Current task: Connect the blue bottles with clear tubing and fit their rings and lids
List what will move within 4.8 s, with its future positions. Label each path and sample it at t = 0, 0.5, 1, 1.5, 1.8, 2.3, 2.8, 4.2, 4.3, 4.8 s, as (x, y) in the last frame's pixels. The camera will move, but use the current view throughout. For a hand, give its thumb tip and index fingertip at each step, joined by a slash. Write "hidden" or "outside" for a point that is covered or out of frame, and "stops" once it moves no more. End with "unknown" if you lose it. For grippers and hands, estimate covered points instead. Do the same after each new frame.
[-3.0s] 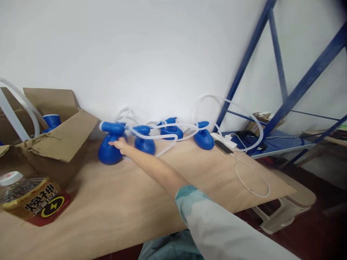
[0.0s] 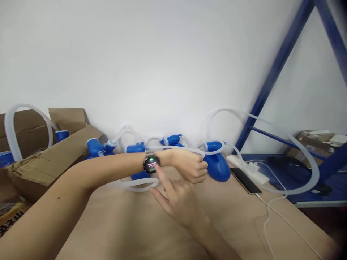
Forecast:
blue bottle with handle: (217, 166) (217, 166) (217, 166) (214, 163) (209, 175) (202, 208) (207, 231) hidden hidden outside
blue funnel attachment: (214, 147) (214, 147) (214, 147) (213, 146) (210, 152) (209, 179) (210, 194) hidden hidden (176, 222)
clear tube with cap: (296, 141) (296, 141) (296, 141) (304, 147) (312, 149) (336, 158) (345, 166) hidden hidden (321, 191)
right hand: (153, 187)/(155, 165) (167, 165)/(176, 150) (184, 161)/(193, 146) (214, 162)/(222, 160) (204, 171)/(215, 171) (197, 207)/(207, 205) (207, 234)/(215, 231) unknown

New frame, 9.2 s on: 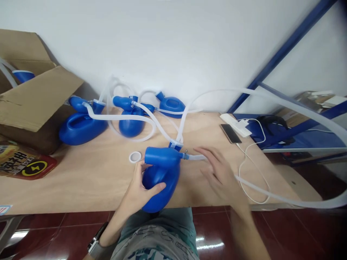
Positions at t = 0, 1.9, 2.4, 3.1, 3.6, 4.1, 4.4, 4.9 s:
blue bottle with handle: (161, 184) (169, 184) (169, 184) (167, 180) (169, 179) (167, 180) (166, 177) (165, 181)
blue funnel attachment: (162, 157) (159, 159) (128, 151) (112, 156) stops
clear tube with cap: hidden (320, 160) (275, 173) (275, 172) (275, 172) (273, 175) stops

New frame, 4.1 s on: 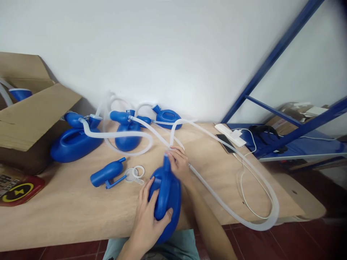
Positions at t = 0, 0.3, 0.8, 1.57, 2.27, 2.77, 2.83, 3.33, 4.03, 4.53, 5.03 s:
blue bottle with handle: (165, 201) (164, 198) (163, 202) (158, 203) (158, 204) (157, 202) (157, 202) (157, 200) (156, 204) (153, 200) (154, 200)
clear tube with cap: (271, 191) (272, 192) (271, 193) (277, 196) (284, 199) (283, 202) (284, 200) (279, 198) (286, 204) (282, 200) (281, 197)
left hand: (166, 205)/(163, 190) (165, 202)/(162, 188) (162, 204)/(161, 191) (152, 201)/(154, 186) (153, 200)/(153, 182) (153, 198)/(150, 180) (153, 198)/(150, 180) (153, 198)/(150, 179) (152, 197)/(149, 180) (147, 195)/(145, 180) (148, 195)/(146, 181)
right hand: (169, 153)/(161, 152) (168, 152)/(161, 150) (176, 149)/(169, 154) unknown

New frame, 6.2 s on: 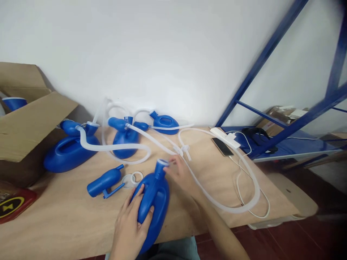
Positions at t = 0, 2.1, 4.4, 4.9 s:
blue bottle with handle: (152, 206) hidden (235, 181) (224, 170)
blue funnel attachment: (104, 183) (104, 183) hidden (180, 173)
white plastic ring: (163, 162) hidden (137, 170) (137, 170)
right hand: (165, 167)/(166, 165) (210, 175)/(219, 187) (247, 179)/(247, 169) (231, 166)/(233, 160)

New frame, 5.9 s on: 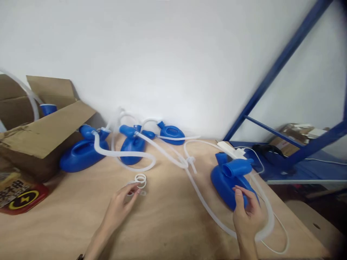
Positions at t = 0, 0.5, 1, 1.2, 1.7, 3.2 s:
blue bottle with handle: (172, 134) (170, 135) (172, 125) (186, 93) (232, 138) (188, 214)
clear tube with cap: (189, 138) (177, 140) (150, 111) (164, 81) (159, 74) (148, 143)
left hand: (138, 190)/(140, 185) (121, 200)/(120, 189) (119, 198)/(120, 189) (119, 198)/(119, 189) (118, 198)/(119, 189) (174, 189)/(172, 188)
right hand: (233, 188)/(232, 185) (173, 128)/(176, 124) (171, 116)/(173, 115) (194, 92)/(197, 90) (239, 122)/(250, 107) (183, 204)/(180, 185)

